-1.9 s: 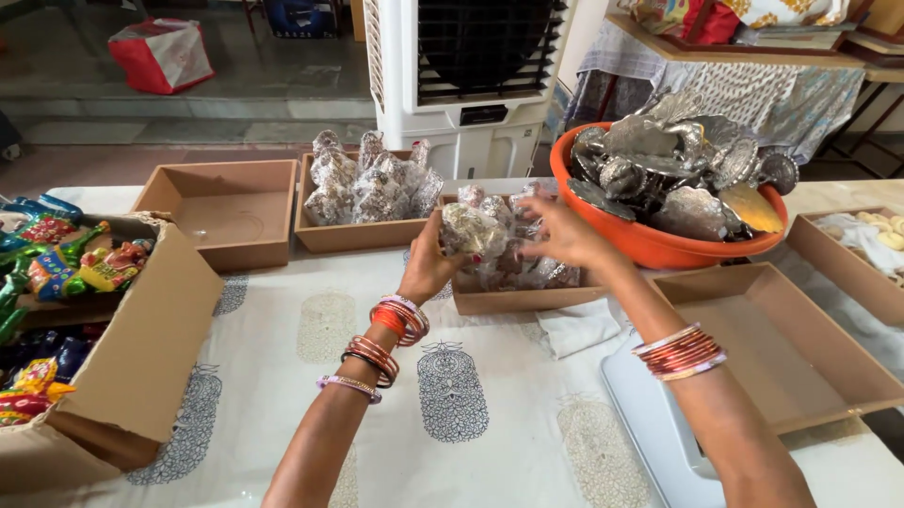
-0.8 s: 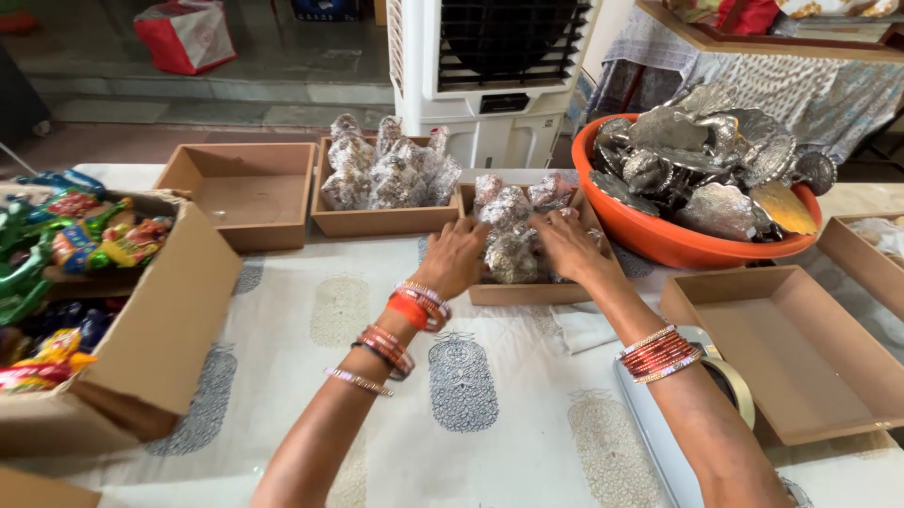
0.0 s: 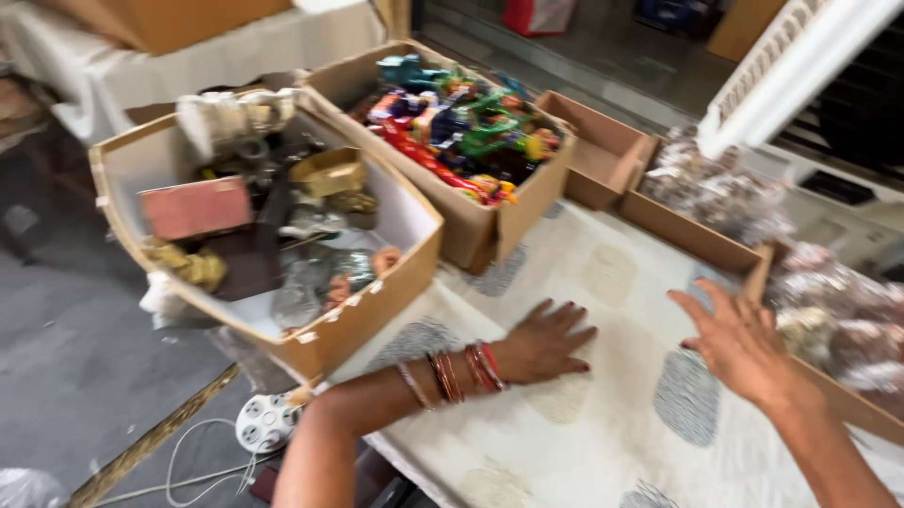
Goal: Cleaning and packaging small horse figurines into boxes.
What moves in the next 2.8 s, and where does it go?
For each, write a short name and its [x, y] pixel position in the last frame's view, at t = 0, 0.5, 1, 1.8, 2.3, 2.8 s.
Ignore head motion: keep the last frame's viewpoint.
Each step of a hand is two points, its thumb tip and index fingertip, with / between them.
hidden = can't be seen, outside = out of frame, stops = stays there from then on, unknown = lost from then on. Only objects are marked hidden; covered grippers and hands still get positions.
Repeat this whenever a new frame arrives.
dark blue horse figurine with yellow saddle: [449, 124] [449, 124] [449, 124] [449, 124] [449, 124] [391, 203]
left hand: [584, 372]/[591, 328] [550, 374]/[553, 336] [538, 384]/[549, 340] [532, 326]/[534, 328] [528, 324]/[529, 328] [537, 328]/[529, 336]
right hand: [692, 340]/[680, 291] [373, 463]/[343, 406] [446, 422]/[402, 384] [589, 317]/[571, 336] [428, 207]/[408, 163] [408, 197]/[362, 192]

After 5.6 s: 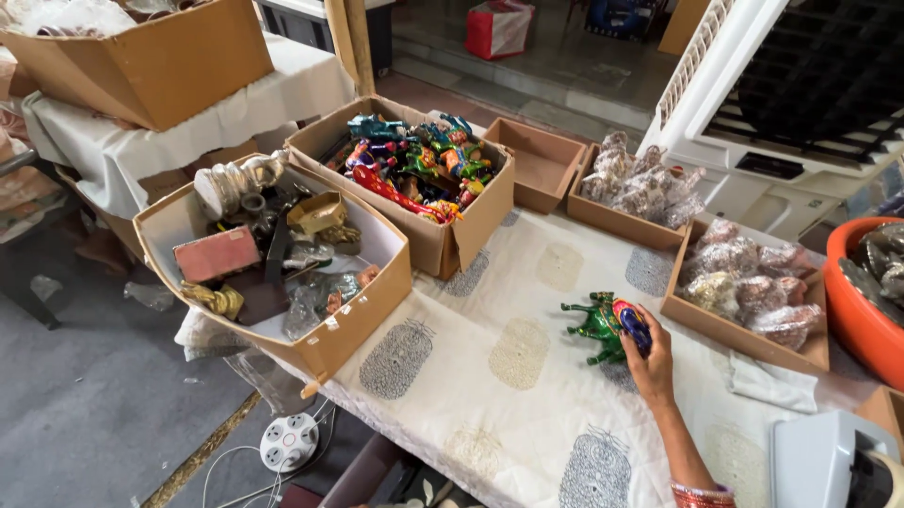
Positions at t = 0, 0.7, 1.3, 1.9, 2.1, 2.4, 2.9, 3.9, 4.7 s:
green horse figurine: [600, 327] [593, 335] [592, 330] [594, 327] [593, 326] [593, 320] [588, 320] [578, 306] [529, 309]
dark blue horse figurine with yellow saddle: [631, 325] [625, 333] [625, 331] [626, 329] [624, 328] [619, 321] [609, 321] [655, 337] [645, 332]
teal horse figurine: [374, 128] [374, 128] [386, 116] [416, 28] [502, 73] [591, 234] [492, 268] [505, 257] [505, 257]
purple horse figurine: [367, 152] hidden hidden [420, 79] [496, 111] [569, 271] [479, 303] [461, 301] [461, 301]
left hand: outside [382, 141]/[379, 103] [376, 140]/[383, 131] [415, 79]/[410, 63] [486, 129]/[491, 109] [575, 262]/[576, 249] [479, 297]/[492, 282] [593, 361]/[599, 336] [621, 342]/[613, 341]
right hand: [622, 335]/[639, 307] [607, 343]/[631, 316] [606, 341]/[634, 312] [606, 339]/[632, 312] [605, 340]/[632, 310] [591, 347]/[629, 302] [590, 343]/[622, 301] [704, 336]/[676, 333] [680, 339]/[671, 322]

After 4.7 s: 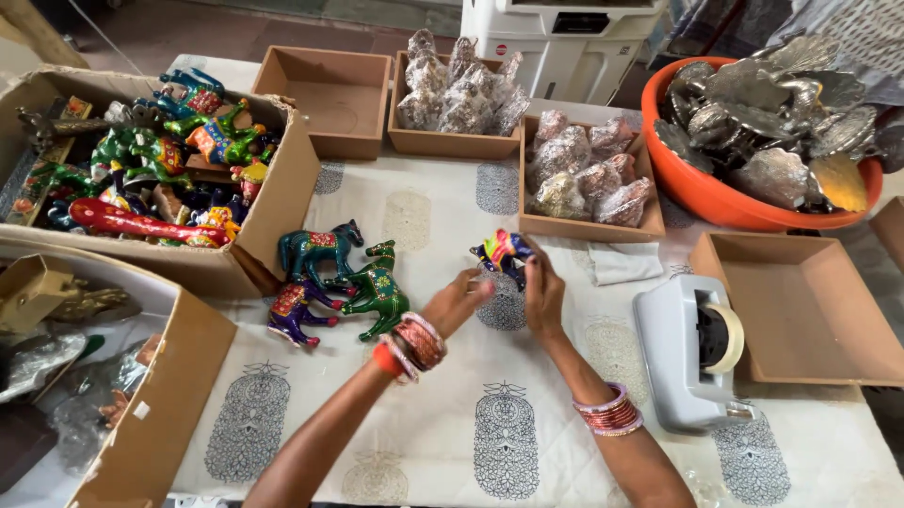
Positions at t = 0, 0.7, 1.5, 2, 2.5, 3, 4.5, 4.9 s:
dark blue horse figurine with yellow saddle: [504, 255] [474, 278] [490, 280] [485, 278] [477, 269] [483, 262] [490, 290] [493, 293]
white wiping cloth: [624, 262] [626, 258] [462, 264] [453, 275] [451, 288] [464, 277] [517, 281] [510, 281]
left hand: [484, 280]/[479, 276] [446, 248]/[485, 255] [458, 270]/[491, 269] [470, 274]/[497, 272] [455, 261]/[488, 253] [470, 271]/[495, 277] [475, 262]/[502, 254] [479, 269]/[506, 262]
right hand: [534, 259]/[522, 240] [572, 256]/[618, 241] [467, 299]/[459, 272] [460, 318]/[451, 286] [463, 313]/[461, 280] [475, 297]/[478, 264] [515, 279]/[516, 255] [512, 282]/[520, 250]

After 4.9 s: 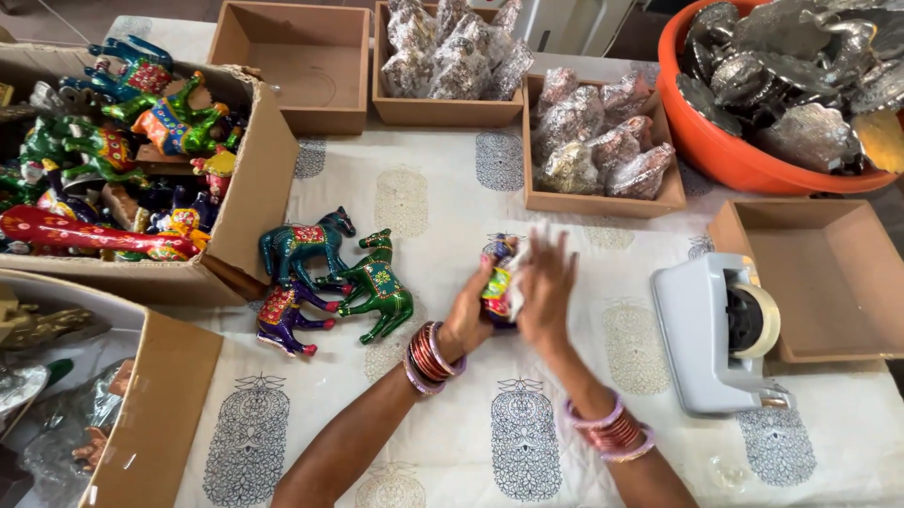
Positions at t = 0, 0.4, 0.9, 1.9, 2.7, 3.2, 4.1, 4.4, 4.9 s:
dark blue horse figurine with yellow saddle: [499, 284] [489, 262] [507, 268] [488, 274] [482, 257] [483, 256] [486, 274] [472, 254] [471, 250]
white wiping cloth: [520, 275] [473, 291] [474, 289] [560, 248] [495, 280] [477, 287] [504, 257] [498, 302] [495, 296]
left hand: [483, 259]/[510, 250] [464, 251]/[495, 239] [487, 266]/[519, 259] [471, 246]/[504, 241] [455, 253]/[493, 242] [463, 255]/[491, 241] [478, 261]/[511, 259] [474, 258]/[491, 254] [476, 257]/[492, 249]
right hand: [520, 274]/[528, 238] [470, 312]/[482, 265] [476, 314]/[478, 270] [567, 255]/[572, 232] [469, 319]/[470, 279] [470, 322]/[473, 280] [497, 292]/[517, 248] [532, 270]/[518, 251] [562, 204]/[578, 187]

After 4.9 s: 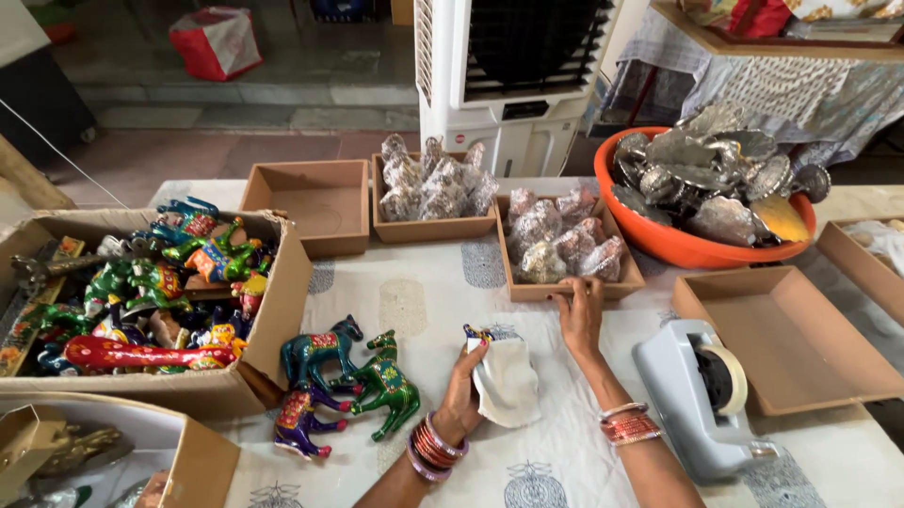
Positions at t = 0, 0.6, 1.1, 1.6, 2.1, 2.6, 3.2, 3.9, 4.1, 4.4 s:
dark blue horse figurine with yellow saddle: [479, 340] [484, 339] [487, 336] [487, 335] [483, 333] [476, 340] [490, 357] [507, 378] [489, 347] [503, 375]
white wiping cloth: [506, 381] [509, 385] [510, 381] [509, 381] [507, 379] [487, 366] [485, 357] [519, 395] [474, 380] [515, 383]
left hand: [485, 345]/[498, 337] [487, 345]/[504, 341] [488, 343]/[498, 336] [488, 343]/[499, 339] [484, 341]/[498, 335] [454, 343]/[493, 332] [481, 350]/[502, 336] [505, 363]/[509, 340] [480, 358]/[498, 335] [493, 357]/[513, 345]
right hand: [553, 294]/[565, 279] [554, 282]/[568, 269] [545, 247]/[561, 235] [537, 230]/[552, 219] [533, 233]/[551, 213] [474, 401]/[494, 346] [485, 362]/[500, 323] [527, 346]/[534, 322] [490, 375]/[499, 337] [527, 346]/[543, 324]

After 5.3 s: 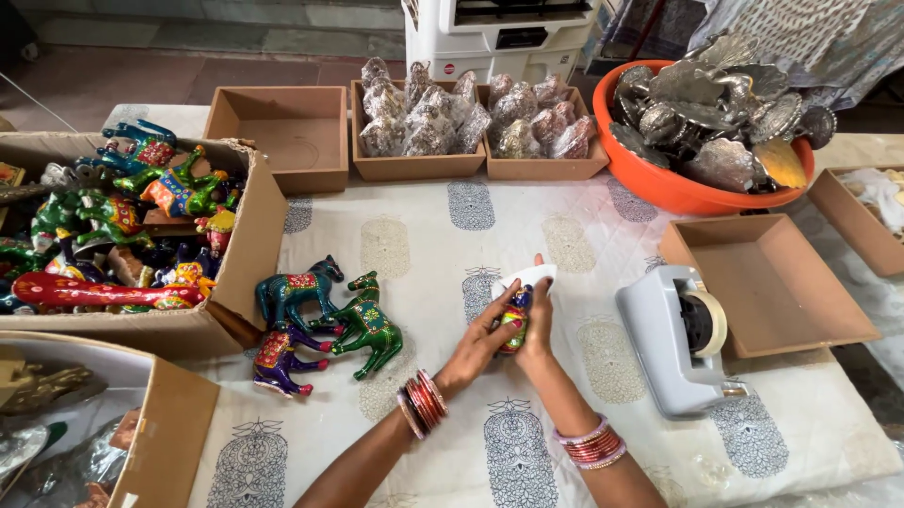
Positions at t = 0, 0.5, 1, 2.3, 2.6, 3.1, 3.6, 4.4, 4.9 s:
dark blue horse figurine with yellow saddle: [513, 319] [511, 316] [498, 310] [476, 299] [495, 305] [496, 314] [493, 313] [466, 285] [446, 278]
white wiping cloth: [528, 279] [533, 277] [521, 274] [498, 299] [505, 288] [528, 278] [535, 269] [435, 325] [449, 311]
left hand: [512, 321]/[511, 279] [504, 315]/[509, 281] [490, 299]/[496, 275] [472, 286]/[456, 261] [496, 304]/[485, 269] [488, 300]/[497, 282] [486, 298]/[500, 284] [439, 276]/[481, 276] [399, 257]/[467, 268]
right hand: [539, 278]/[533, 258] [534, 281]/[532, 262] [515, 287]/[507, 284] [520, 285]/[491, 264] [522, 289]/[498, 269] [523, 288]/[514, 277] [522, 279]/[525, 258] [433, 337]/[433, 293] [454, 331]/[444, 296]

